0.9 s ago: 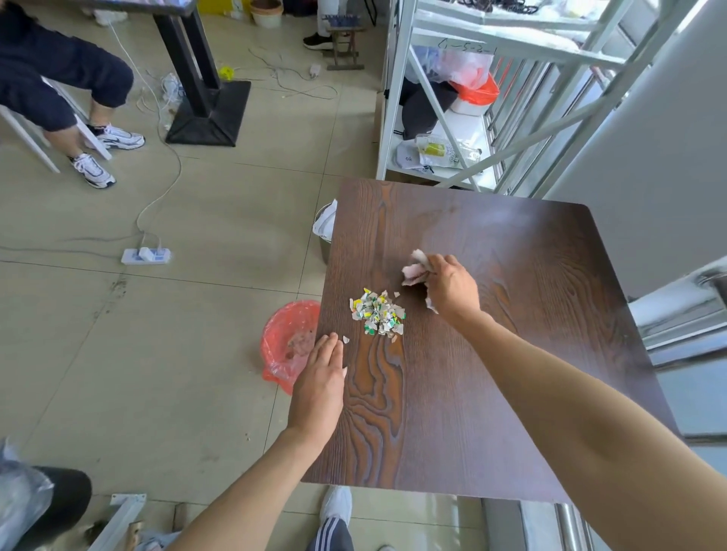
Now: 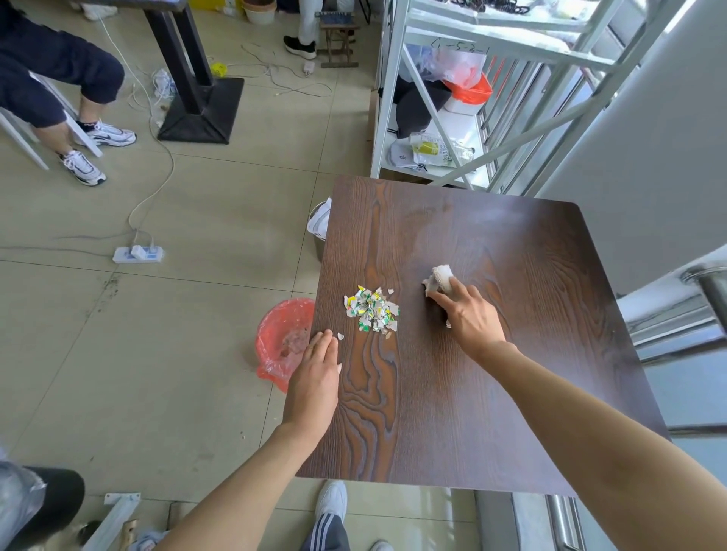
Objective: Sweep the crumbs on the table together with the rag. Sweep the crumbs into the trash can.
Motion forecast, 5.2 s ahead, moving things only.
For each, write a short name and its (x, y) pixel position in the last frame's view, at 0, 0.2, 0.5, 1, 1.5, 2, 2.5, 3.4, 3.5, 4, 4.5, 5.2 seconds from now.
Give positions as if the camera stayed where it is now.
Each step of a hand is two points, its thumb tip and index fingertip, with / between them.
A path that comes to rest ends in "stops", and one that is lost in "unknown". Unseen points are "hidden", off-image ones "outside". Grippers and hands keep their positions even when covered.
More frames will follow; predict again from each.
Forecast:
white rag: (440, 282) (443, 273) (384, 273) (428, 305) (365, 273) (371, 317) (358, 292) (371, 255) (359, 249) (321, 246) (318, 245) (298, 268)
pile of colorful crumbs: (373, 310) (373, 310) (365, 308) (363, 310) (340, 304) (341, 302) (337, 285) (343, 276) (341, 276) (321, 291) (292, 342) (292, 342)
left hand: (332, 370)/(329, 342) (331, 368)/(329, 341) (332, 368)/(329, 342) (335, 365)/(332, 334) (332, 374)/(328, 346) (325, 384)/(326, 357) (322, 381)/(326, 352) (340, 351)/(334, 325) (342, 348)/(335, 322) (341, 343)/(337, 311) (342, 344)/(336, 316) (324, 353)/(327, 339)
right hand: (456, 319)/(435, 292) (449, 303)/(435, 275) (395, 301)/(379, 273) (428, 343)/(420, 306) (370, 308)/(357, 275) (346, 340)/(364, 313) (325, 311)/(357, 287) (365, 285)/(363, 256) (363, 280)/(352, 250) (337, 276)/(317, 245) (328, 270)/(315, 245) (303, 292)/(289, 266)

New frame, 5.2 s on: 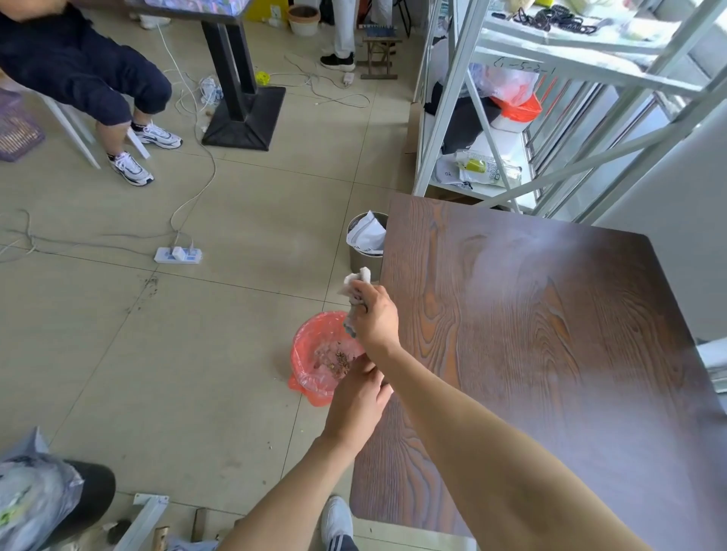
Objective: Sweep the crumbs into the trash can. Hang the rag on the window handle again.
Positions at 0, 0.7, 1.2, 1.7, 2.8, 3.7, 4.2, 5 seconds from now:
white rag: (358, 291) (332, 306) (325, 291) (347, 282) (514, 300) outside outside outside
left hand: (384, 383)/(386, 368) (376, 378)/(387, 363) (380, 378)/(388, 358) (384, 366)/(389, 352) (500, 297)/(524, 293) outside outside outside
right hand: (362, 316)/(348, 288) (338, 317)/(339, 294) (337, 295)/(340, 298) (367, 264)/(353, 259) (549, 292)/(533, 295) outside outside outside

